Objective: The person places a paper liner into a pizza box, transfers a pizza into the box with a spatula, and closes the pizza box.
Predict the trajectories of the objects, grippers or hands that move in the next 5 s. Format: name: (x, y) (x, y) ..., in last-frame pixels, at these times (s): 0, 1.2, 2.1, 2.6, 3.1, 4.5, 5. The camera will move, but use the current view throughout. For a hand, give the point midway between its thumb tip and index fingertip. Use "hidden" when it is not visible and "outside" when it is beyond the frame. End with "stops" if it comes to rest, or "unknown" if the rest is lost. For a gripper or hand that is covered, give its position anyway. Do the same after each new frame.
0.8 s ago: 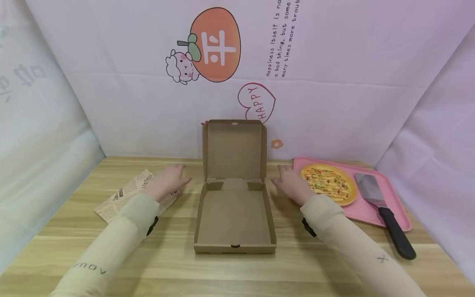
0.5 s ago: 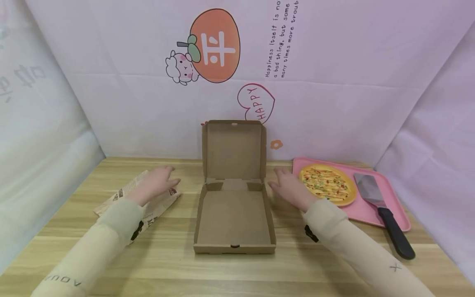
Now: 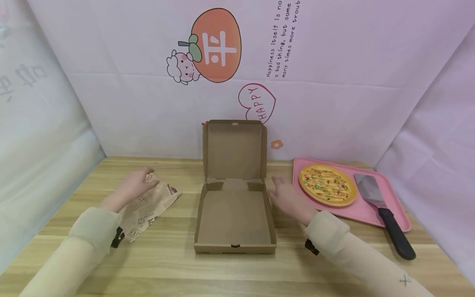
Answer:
newsprint-patterned paper liner: (141, 206) (141, 206) (141, 205) (141, 204) (142, 205) (146, 196) hidden
left hand: (161, 175) (126, 191) (127, 204) (127, 206) (126, 204) (121, 186) unknown
right hand: (275, 182) (270, 199) stops

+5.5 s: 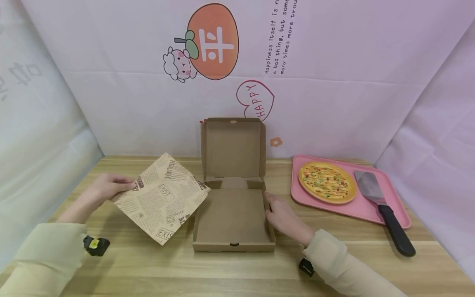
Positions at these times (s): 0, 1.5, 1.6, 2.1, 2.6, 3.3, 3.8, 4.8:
newsprint-patterned paper liner: hidden (187, 196) (189, 196) (199, 198) (207, 200) (211, 199) (211, 198) (224, 207)

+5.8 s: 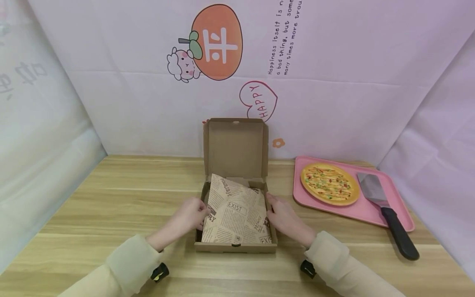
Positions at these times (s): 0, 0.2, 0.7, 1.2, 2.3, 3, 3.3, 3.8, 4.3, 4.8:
left hand: (213, 216) (213, 219) (214, 220) (214, 219) (206, 202) stops
right hand: (273, 201) (273, 201) (272, 201) (271, 200) (271, 201) (274, 201) (285, 203) (300, 202) (322, 199) (343, 196)

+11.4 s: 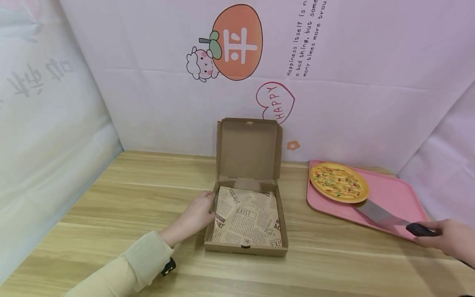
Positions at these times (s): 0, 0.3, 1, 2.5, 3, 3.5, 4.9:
toy pizza: (339, 182) (339, 182) (339, 182) (339, 181) (341, 180) (342, 182) (335, 191)
metal spatula with black handle: hidden (400, 224) (383, 216) (368, 207) (369, 206) (373, 209) (379, 222)

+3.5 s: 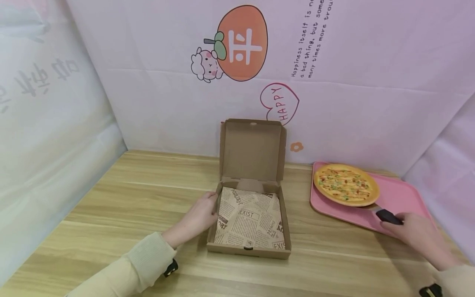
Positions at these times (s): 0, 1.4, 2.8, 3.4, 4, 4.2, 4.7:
toy pizza: (347, 185) (339, 193) (305, 195) (290, 198) (273, 200) (270, 202) (259, 208)
metal spatula with black handle: (378, 213) (383, 226) (355, 225) (339, 224) (323, 224) (317, 225) (306, 229)
right hand: (392, 226) (403, 245) (371, 244) (353, 241) (336, 239) (331, 240) (317, 241)

